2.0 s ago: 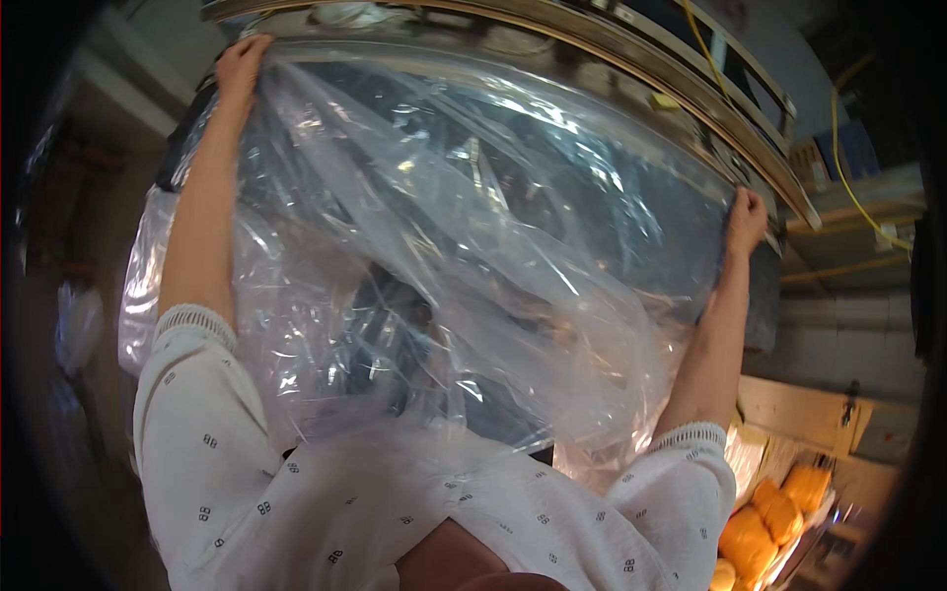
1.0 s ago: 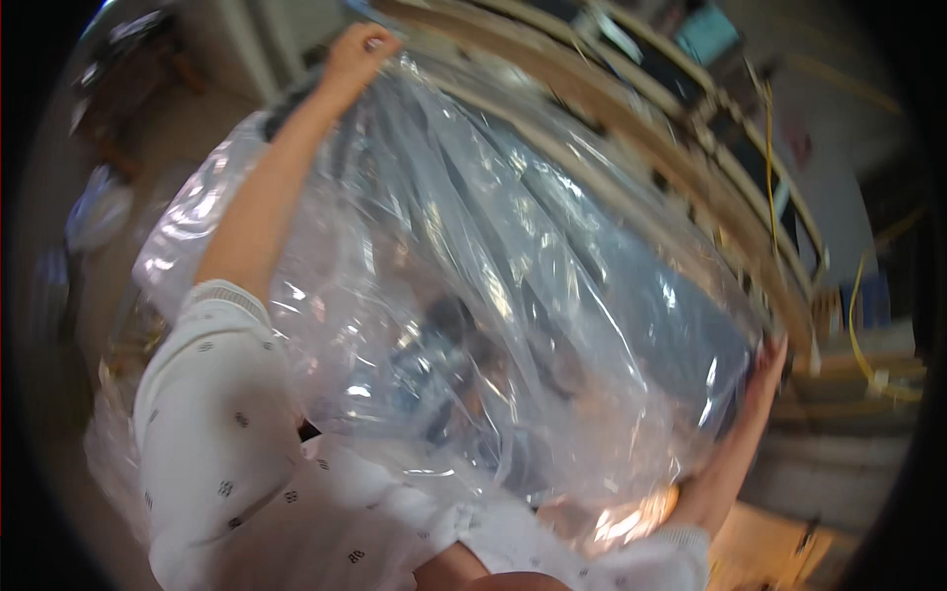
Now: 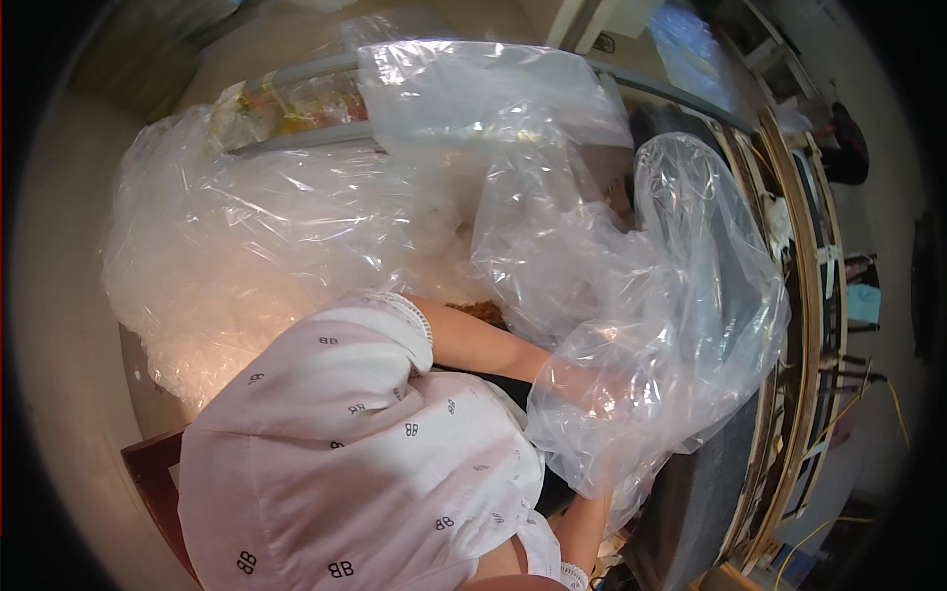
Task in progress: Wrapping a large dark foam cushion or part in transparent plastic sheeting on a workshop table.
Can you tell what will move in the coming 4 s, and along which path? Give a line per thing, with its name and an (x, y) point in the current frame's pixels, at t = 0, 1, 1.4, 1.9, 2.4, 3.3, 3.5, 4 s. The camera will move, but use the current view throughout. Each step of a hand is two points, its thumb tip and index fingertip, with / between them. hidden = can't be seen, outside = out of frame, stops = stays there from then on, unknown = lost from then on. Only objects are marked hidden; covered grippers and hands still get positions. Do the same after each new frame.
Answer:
large clear plastic sheet: (629, 318) (371, 183) (410, 231) (383, 180) (206, 160) stops
clear plastic sheet: hidden hidden hidden hidden (513, 561) (496, 567) (488, 567) (471, 563)
left hand: (616, 395)/(640, 352) (73, 142)/(60, 150) (370, 47)/(363, 28) (537, 271)/(530, 251) (367, 235)/(365, 233) (655, 267)/(665, 269) (698, 290)/(708, 299) (756, 381)/(765, 394)
right hand: (599, 405)/(643, 383) (776, 343)/(777, 311) (755, 465)/(762, 451) (659, 564)/(668, 557) outside (488, 560)/(477, 560) (475, 567)/(476, 564) outside

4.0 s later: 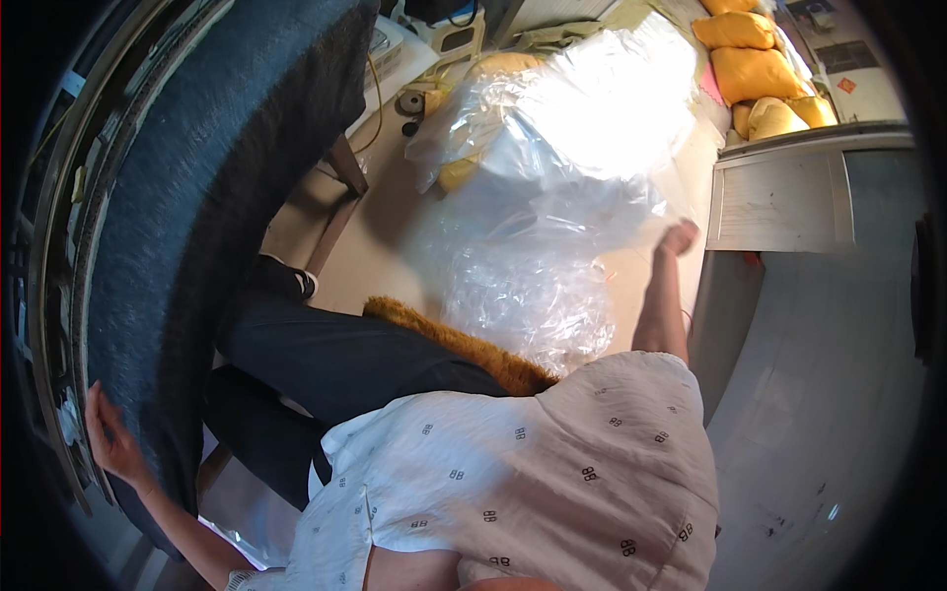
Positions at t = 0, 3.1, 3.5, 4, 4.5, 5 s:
clear plastic sheet: (555, 170) (219, 302) (280, 247) (224, 311) (202, 287) (202, 258)
left hand: (104, 406)/(92, 386) (155, 506)/(148, 516) (160, 520)/(149, 518) (129, 476)/(125, 490) (193, 534)/(200, 530) (247, 529)/(247, 529)

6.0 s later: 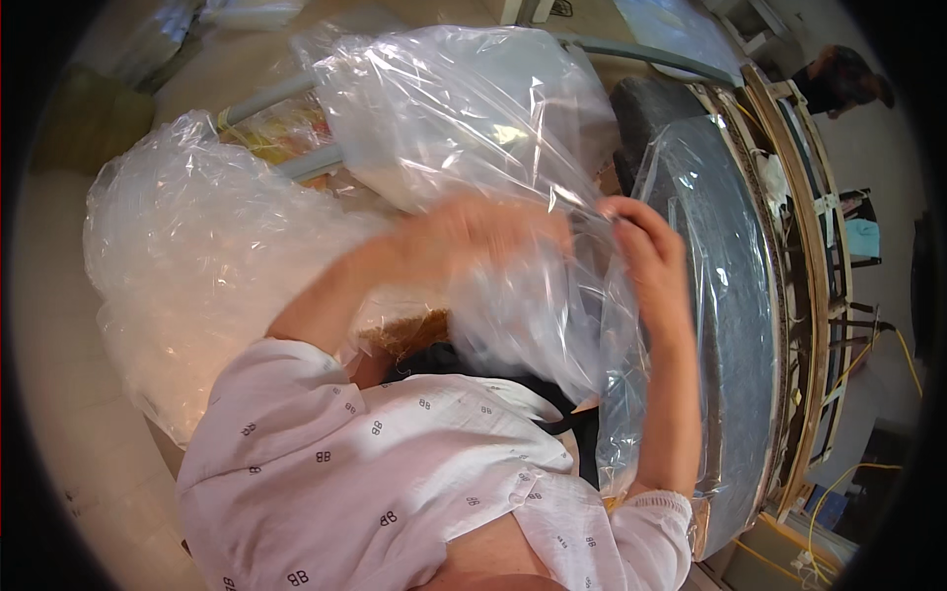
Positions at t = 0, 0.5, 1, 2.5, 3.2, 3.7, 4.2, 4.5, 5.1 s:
clear plastic sheet: (481, 192) (730, 420) (663, 536) (676, 423) (680, 362) (687, 357) (692, 363) (694, 368) (700, 375)
left hand: (515, 251)/(536, 245) (611, 528)/(640, 531) (760, 446)/(765, 444) (713, 144)/(704, 128) (725, 170)/(713, 154) (695, 150)/(687, 136) (707, 143)/(703, 138) (716, 136)/(712, 134) (697, 113)/(692, 109)
right hand: (612, 241)/(598, 225) (592, 285)/(570, 254) outside (713, 522)/(709, 528) (714, 522)/(710, 529) (692, 538)/(691, 543) (682, 541)/(681, 545) (682, 542)/(680, 546) (654, 545)/(652, 547)

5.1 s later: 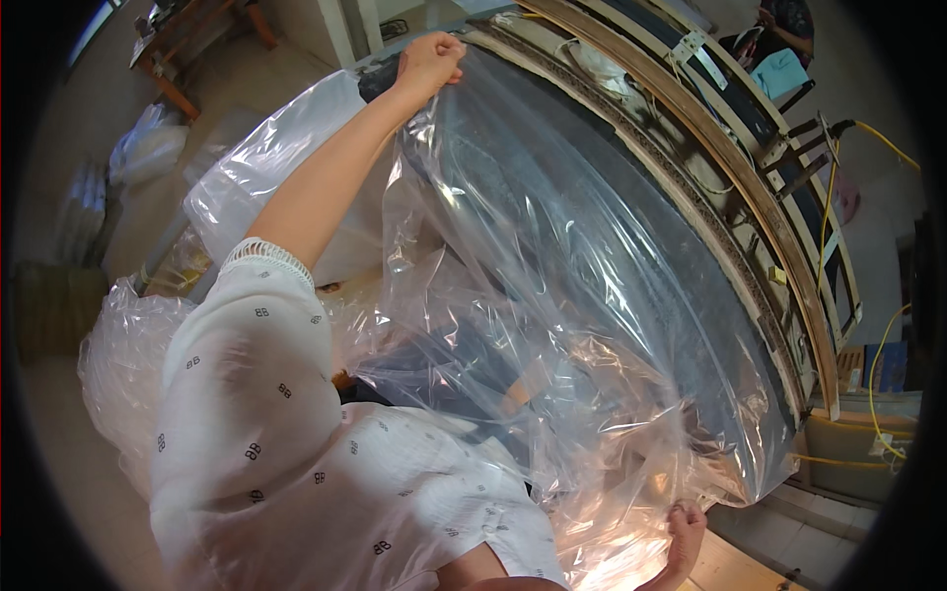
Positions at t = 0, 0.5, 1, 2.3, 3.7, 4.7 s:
clear plastic sheet: (621, 273) (621, 273) (650, 332) (628, 313) (658, 355) (601, 490)
clear plastic sheet: (525, 325) (590, 393) (608, 375) (612, 347) (642, 380) (585, 477)
left hand: (462, 52)/(460, 52) (412, 25)/(410, 18) (385, 24)/(381, 18) (471, 17)/(464, 17) outside (255, 1)/outside
right hand: (675, 511)/(674, 514) (684, 543)/(677, 547) (774, 432)/(775, 435) (802, 406)/(801, 404) (783, 454)/(777, 459) (682, 458)/(688, 454)

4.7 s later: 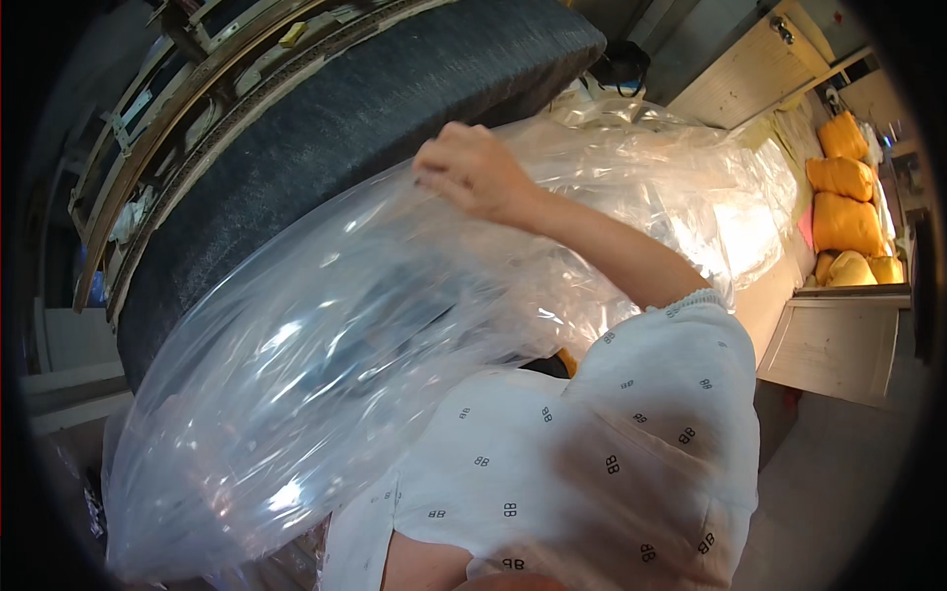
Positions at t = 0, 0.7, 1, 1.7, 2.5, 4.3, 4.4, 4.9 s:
clear plastic sheet: (429, 303) (473, 311) (476, 245) (325, 285) (292, 315) (336, 239) (332, 243) (330, 234)
clear plastic sheet: (400, 325) (451, 327) (453, 268) (330, 325) (292, 347) (351, 293) (341, 278) (338, 260)
left hand: (93, 498)/(76, 490) (134, 278)/(135, 274) (119, 335)/(115, 338) (131, 354)/(137, 358) (115, 339)/(116, 339) (124, 356)/(124, 358) (124, 360)/(125, 361) (125, 401)/(121, 394)
right hand: (431, 175)/(428, 166) (764, 362)/(767, 357) (785, 38)/(782, 39) outside (482, 219)/(446, 182) (669, 100)/(662, 77) (544, 21)/(548, 2) (453, 16)/(465, 16)

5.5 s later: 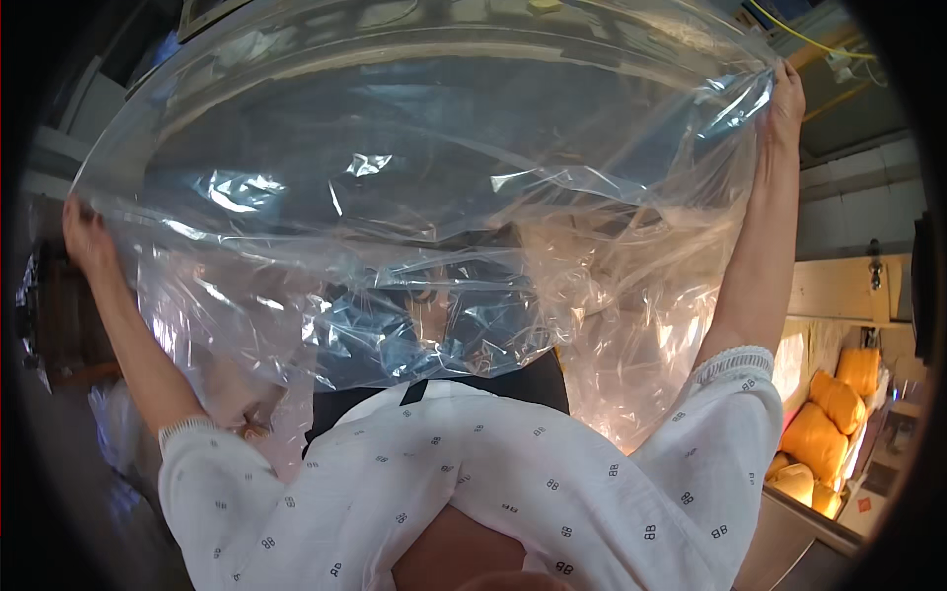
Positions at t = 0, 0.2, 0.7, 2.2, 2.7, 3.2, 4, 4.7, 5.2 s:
clear plastic sheet: (436, 214) (444, 195) (456, 179) (373, 281) (495, 311) (507, 346) (550, 237) (414, 246) (381, 256)
clear plastic sheet: (436, 244) (442, 231) (452, 212) (356, 299) (469, 316) (476, 359) (524, 271) (390, 282) (360, 281)
left hand: (88, 198)/(93, 188) (159, 136)/(159, 134) (167, 116)/(166, 119) (147, 167)/(159, 139) (196, 246)/(195, 232) (51, 216)/(45, 211) (145, 203)/(148, 207) (180, 145)/(180, 153) (188, 131)/(188, 135)
right hand: (751, 65)/(744, 61) (707, 92)/(705, 91) (698, 80)/(711, 88) (484, 157)/(495, 176) (653, 217)/(646, 197) (701, 371)/(701, 366) (752, 177)/(755, 165) (734, 106)/(748, 107) (559, 281)/(563, 264)

